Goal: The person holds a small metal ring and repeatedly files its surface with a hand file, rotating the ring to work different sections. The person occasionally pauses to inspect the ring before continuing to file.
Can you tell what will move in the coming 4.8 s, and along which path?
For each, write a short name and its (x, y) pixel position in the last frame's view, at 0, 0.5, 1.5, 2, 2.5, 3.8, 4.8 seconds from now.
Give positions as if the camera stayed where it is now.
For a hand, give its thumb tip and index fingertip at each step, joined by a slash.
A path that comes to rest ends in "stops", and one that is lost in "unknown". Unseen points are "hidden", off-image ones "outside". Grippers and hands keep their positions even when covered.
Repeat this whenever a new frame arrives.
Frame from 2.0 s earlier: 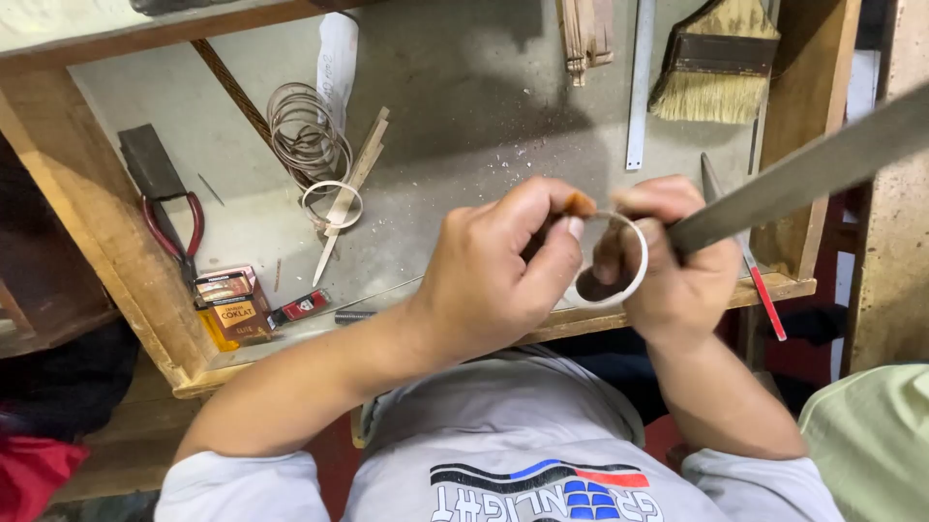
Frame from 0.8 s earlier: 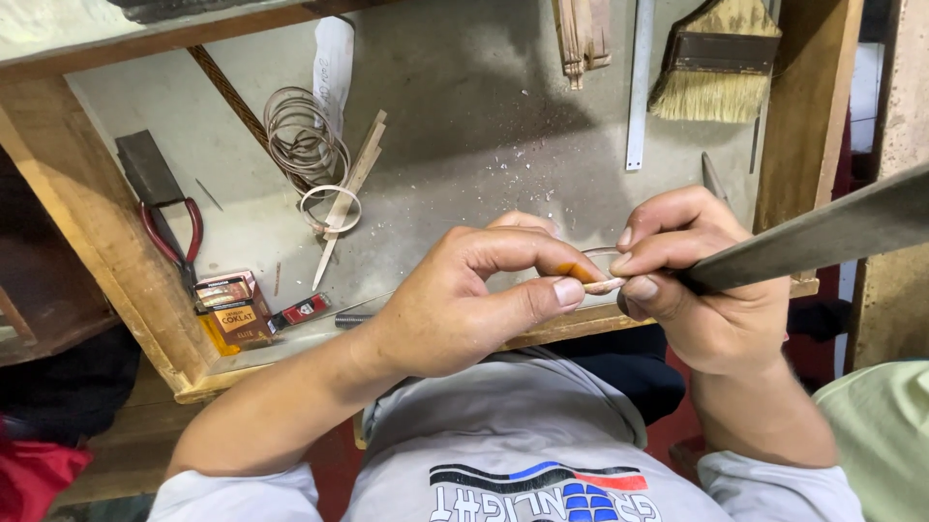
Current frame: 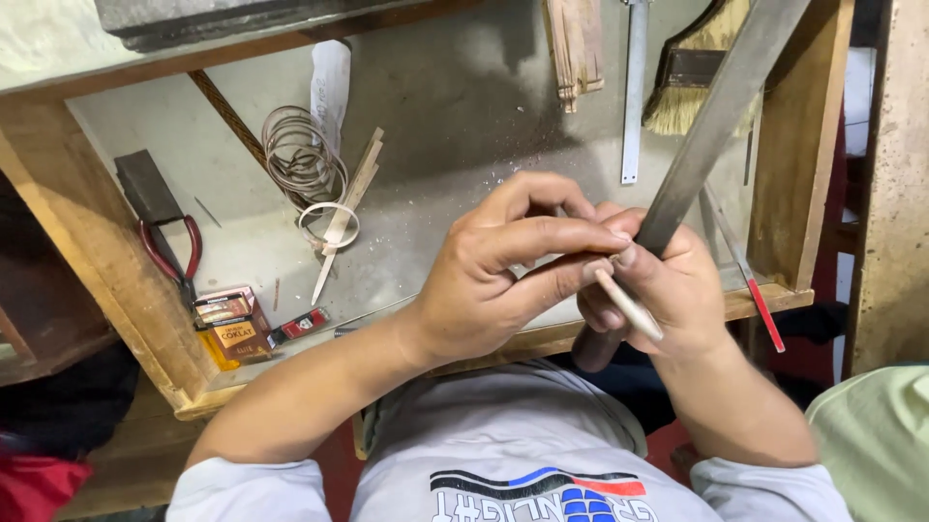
silver metal bangle ring: (621, 297) (577, 177) (579, 81) (574, 84) (574, 87) (568, 119) (600, 324)
large flat hand file with dark handle: (701, 152) (740, 96) (593, 140) (599, 107) (602, 96) (767, 151) (672, 189)
left hand: (598, 267)/(616, 233) (559, 166)/(553, 148) (564, 102)/(546, 105) (563, 101)/(542, 107) (557, 100)/(542, 105) (570, 126)/(555, 135) (575, 348)/(593, 340)
right hand: (624, 254)/(604, 240) (609, 177)/(612, 177) (576, 242)/(605, 180) (574, 221)/(604, 154) (574, 201)/(611, 127) (705, 258)/(775, 188) (634, 349)/(628, 321)

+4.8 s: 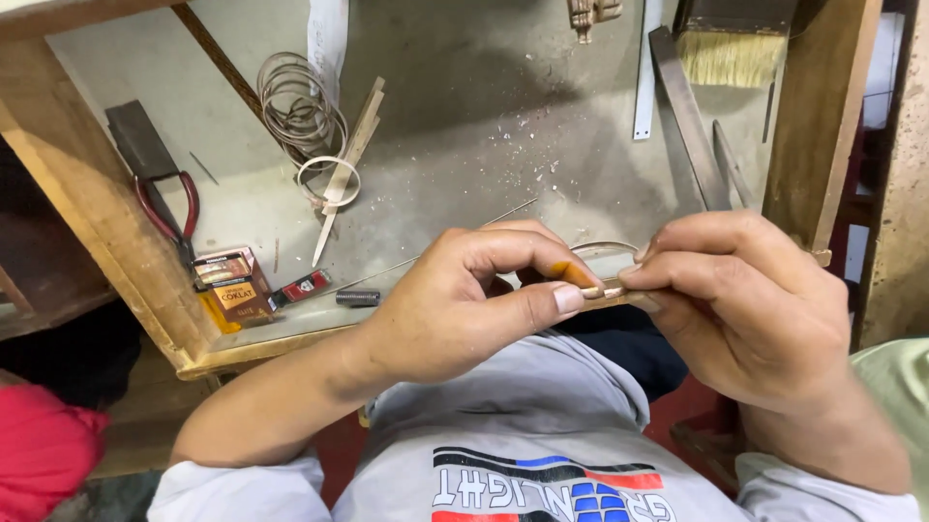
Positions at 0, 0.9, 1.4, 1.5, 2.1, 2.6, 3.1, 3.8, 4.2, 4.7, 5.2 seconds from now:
silver metal bangle ring: (604, 271) (596, 279) (591, 273) (589, 272) (583, 264) (584, 257) (566, 254) (581, 298) (579, 301) stops
left hand: (577, 295)/(596, 287) (579, 308)/(598, 304) (571, 300)/(589, 291) (568, 294)/(586, 289) (559, 275)/(581, 272) (562, 266)/(578, 262) (550, 234)/(565, 243) (560, 269)/(579, 287) (553, 271)/(574, 293) stops
right hand: (640, 296)/(634, 269) (640, 298)/(625, 276) (626, 288)/(611, 266) (626, 282)/(611, 263) (617, 271)/(603, 252) (615, 257)/(611, 237) (613, 231)/(593, 185) (614, 272)/(592, 242) (608, 268)/(588, 247) stops

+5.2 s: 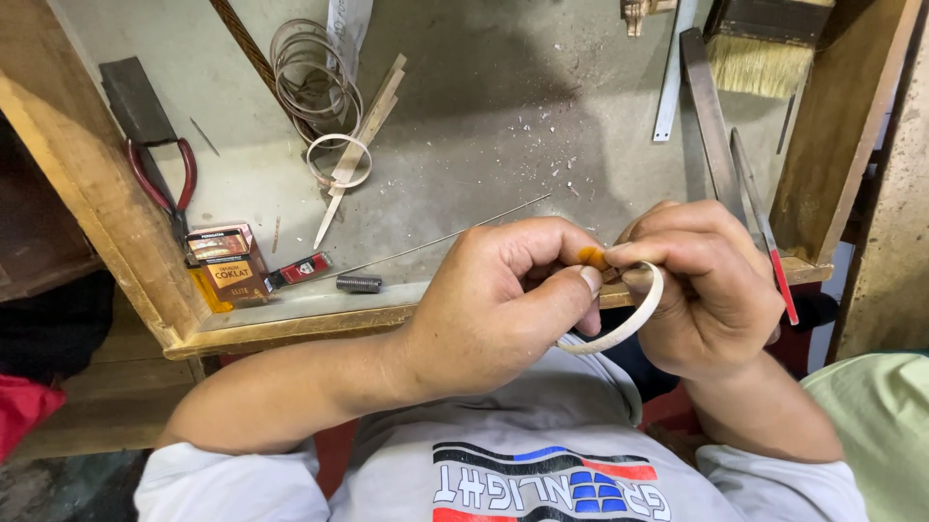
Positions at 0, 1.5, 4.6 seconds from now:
large flat hand file with dark handle: (711, 135) (711, 135) (787, 142)
right hand: (642, 272)/(623, 251) (641, 270)/(617, 246) (775, 266)/(778, 228)

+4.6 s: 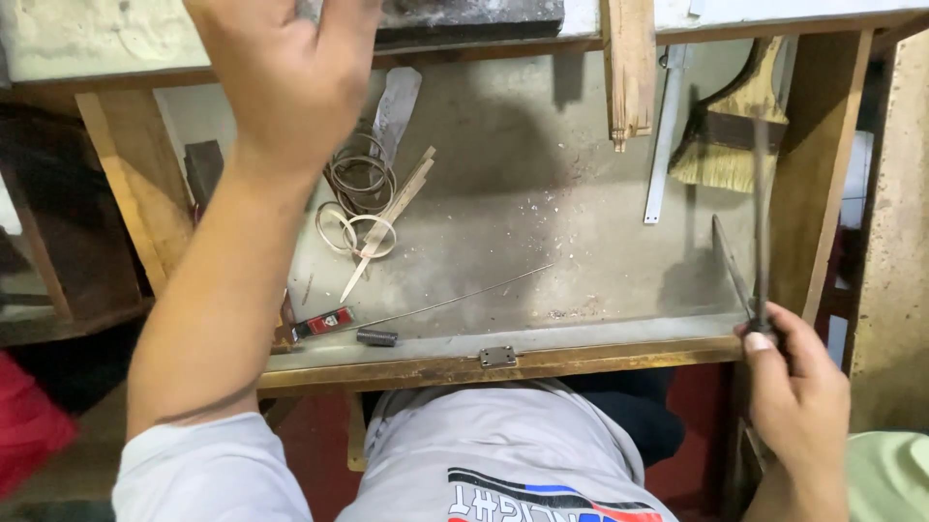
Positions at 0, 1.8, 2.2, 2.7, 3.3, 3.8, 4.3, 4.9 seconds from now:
silver metal bangle ring: hidden (544, 205) (551, 211) (554, 213) (586, 203) (625, 228) (624, 215) (637, 130)
large flat hand file with dark handle: (761, 232) hidden hidden hidden (883, 399) (793, 147) (764, 145) (648, 133)

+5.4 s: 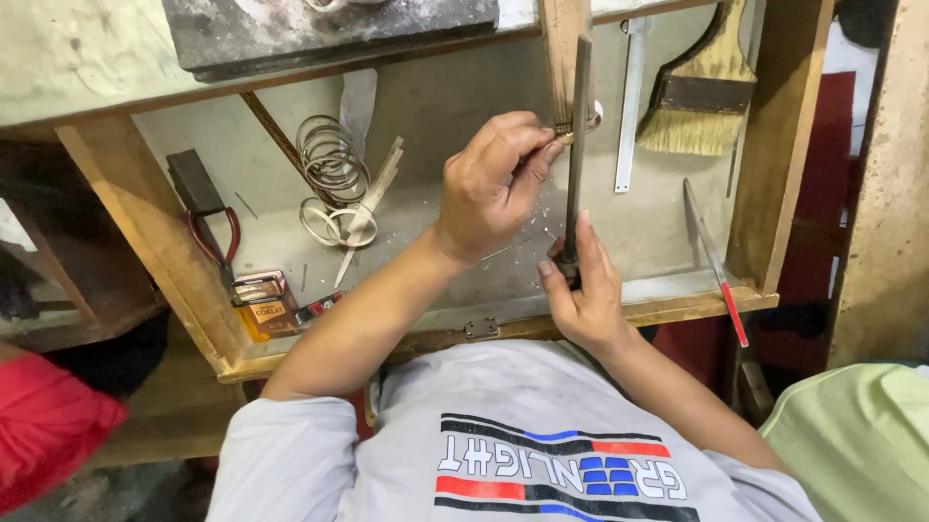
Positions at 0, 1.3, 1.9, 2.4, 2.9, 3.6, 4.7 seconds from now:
large flat hand file with dark handle: (576, 152) (580, 92) (581, 141) (580, 141) (580, 127) (582, 75) (580, 95)
right hand: (547, 262)/(584, 209) (547, 216)/(589, 158) (550, 256)/(586, 206) (549, 252)/(588, 205) (549, 241)/(588, 192) (543, 196)/(588, 139) (549, 217)/(590, 162)

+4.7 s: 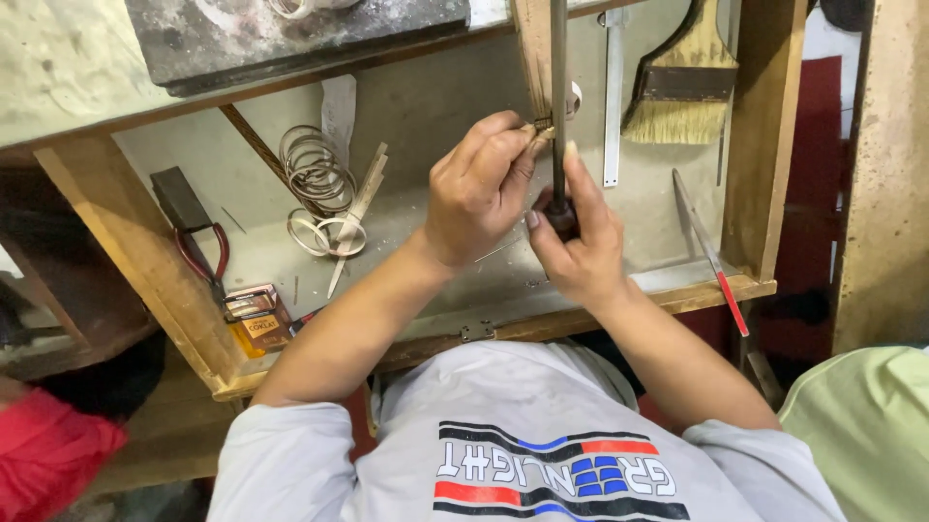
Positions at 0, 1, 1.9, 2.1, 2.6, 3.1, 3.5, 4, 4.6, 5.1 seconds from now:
silver metal bangle ring: (552, 116) (569, 244) (560, 277) (559, 266) (605, 244) (631, 280) (636, 290) (641, 314) (558, 204) (537, 138)
large flat hand file with dark handle: (559, 90) (711, 150) (671, 157) (644, 158) (643, 164) (674, 183) (676, 183) (674, 179) (693, 133) (626, 108)
left hand: (538, 139)/(533, 139) (559, 228)/(563, 238) (548, 238)/(565, 229) (549, 237)/(563, 228) (573, 237)/(564, 243) (591, 258)/(593, 252) (595, 264)/(595, 256) (590, 266)/(608, 260) (536, 201)/(531, 187) (529, 148)/(522, 138)
right hand: (536, 215)/(572, 157) (608, 245)/(599, 223) (579, 259)/(559, 259) (573, 262)/(561, 265) (595, 264)/(591, 290) (612, 287)/(613, 317) (607, 291)/(614, 332) (594, 290)/(602, 323) (590, 204)/(605, 197) (578, 174)/(610, 123)

